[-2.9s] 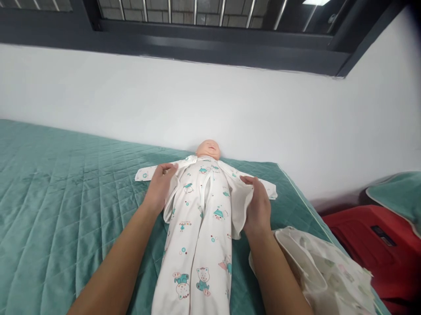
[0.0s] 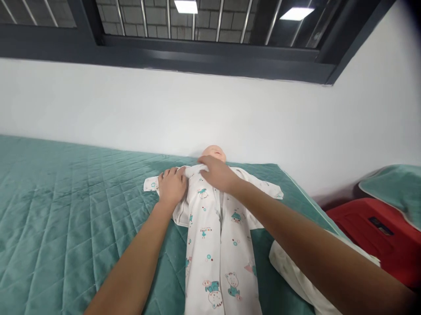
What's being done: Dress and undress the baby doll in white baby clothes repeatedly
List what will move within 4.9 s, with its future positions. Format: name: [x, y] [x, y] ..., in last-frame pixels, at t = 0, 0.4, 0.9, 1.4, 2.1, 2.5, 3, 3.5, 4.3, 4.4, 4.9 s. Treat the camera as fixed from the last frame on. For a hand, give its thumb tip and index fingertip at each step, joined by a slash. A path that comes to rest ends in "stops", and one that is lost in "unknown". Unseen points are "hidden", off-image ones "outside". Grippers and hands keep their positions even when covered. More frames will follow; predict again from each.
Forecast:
baby doll: [213, 163] [213, 162] [215, 161] [219, 162] [230, 158] [220, 164] [217, 164] [217, 164] [208, 164] stops
white baby top with teal print: [183, 206] [181, 204] [181, 204] [182, 204] [187, 203] [184, 206] [184, 204] [263, 199] [264, 194] stops
left hand: [183, 175]/[186, 168] [181, 173]/[178, 173] [177, 173]/[176, 170] [174, 173]/[175, 171] [171, 181]/[176, 176] [176, 179]/[179, 174] [171, 178]/[174, 172] [208, 175]/[216, 170] [241, 180]/[243, 180] [241, 181]/[243, 182] [246, 180]/[246, 180]
right hand: [206, 169]/[199, 161] [186, 180]/[185, 178] [191, 179]/[187, 175] [184, 182]/[185, 174] [196, 169]/[196, 167] [184, 177]/[183, 174] [241, 175]/[237, 170] [254, 179]/[248, 172] [258, 179]/[255, 178] stops

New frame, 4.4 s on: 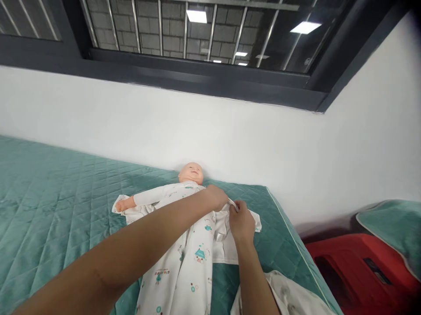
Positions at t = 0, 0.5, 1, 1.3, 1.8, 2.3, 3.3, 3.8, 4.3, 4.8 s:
baby doll: [190, 182] [189, 182] [178, 178] [178, 180] [183, 185] [190, 188] stops
white baby pants with teal print: [184, 262] [184, 262] [184, 262] [184, 262] [184, 262] [172, 243] [174, 268] [170, 285] [169, 304] [169, 309]
left hand: [216, 207]/[219, 208] [222, 207]/[223, 205] [211, 192]/[215, 190] [212, 198]/[215, 194] [216, 208]/[221, 199] [162, 190]/[164, 191] [176, 201]/[178, 194] [174, 211]/[180, 212] [170, 223]/[168, 219] [157, 238]/[153, 230]
right hand: [235, 206]/[234, 203] [237, 204]/[235, 204] [241, 206]/[241, 202] [240, 205]/[240, 202] [253, 207]/[256, 201] [203, 204]/[203, 216] [204, 203]/[206, 209] [178, 221]/[187, 209] [183, 218]/[189, 230] [191, 232]/[199, 248]

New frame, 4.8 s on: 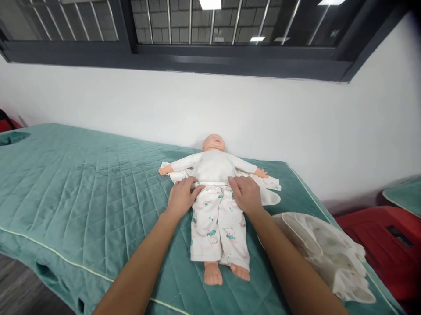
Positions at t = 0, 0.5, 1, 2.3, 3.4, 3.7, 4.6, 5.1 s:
white baby pants with teal print: [218, 224] [218, 226] [214, 215] [211, 226] [210, 281] outside [177, 258] [166, 233]
left hand: [202, 186]/[197, 183] [204, 184]/[199, 182] [204, 173]/[200, 171] [199, 228]/[194, 215] outside/[202, 273] unknown
right hand: [230, 179]/[236, 192] [235, 195]/[237, 202] [225, 198]/[228, 188] [228, 217]/[229, 214] outside/[230, 305] unknown

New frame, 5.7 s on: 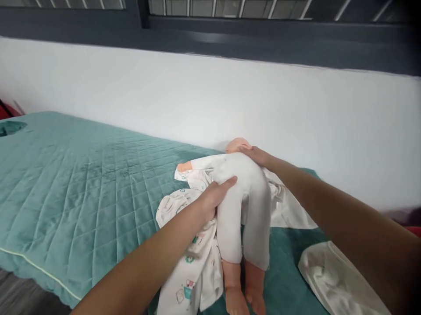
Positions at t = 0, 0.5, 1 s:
baby doll: [240, 179] [164, 158] hidden
left hand: [238, 174]/[238, 180] [150, 151]/[158, 166] unknown
right hand: [238, 146]/[241, 150] [176, 131]/[178, 136] [203, 146]/[208, 157]

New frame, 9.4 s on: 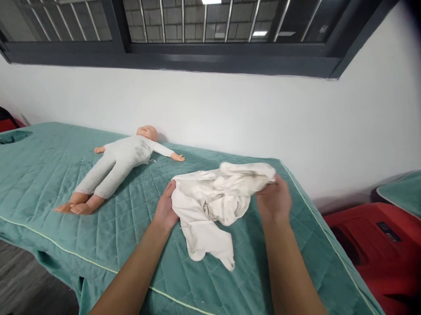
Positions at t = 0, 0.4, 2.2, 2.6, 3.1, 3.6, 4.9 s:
cream baby top with faint print: [204, 210] [200, 213] [219, 228] [222, 231] [231, 237] [185, 210] [231, 207]
crumpled cream baby pants: [242, 184] [236, 206] [300, 222] [302, 218] [309, 225] [320, 234] [320, 234]
right hand: [273, 174]/[269, 176] [236, 191]/[241, 180] [299, 223]/[305, 216] [298, 219]/[311, 209] [303, 237]/[306, 220] [231, 230]/[229, 228] [339, 186]/[306, 176]

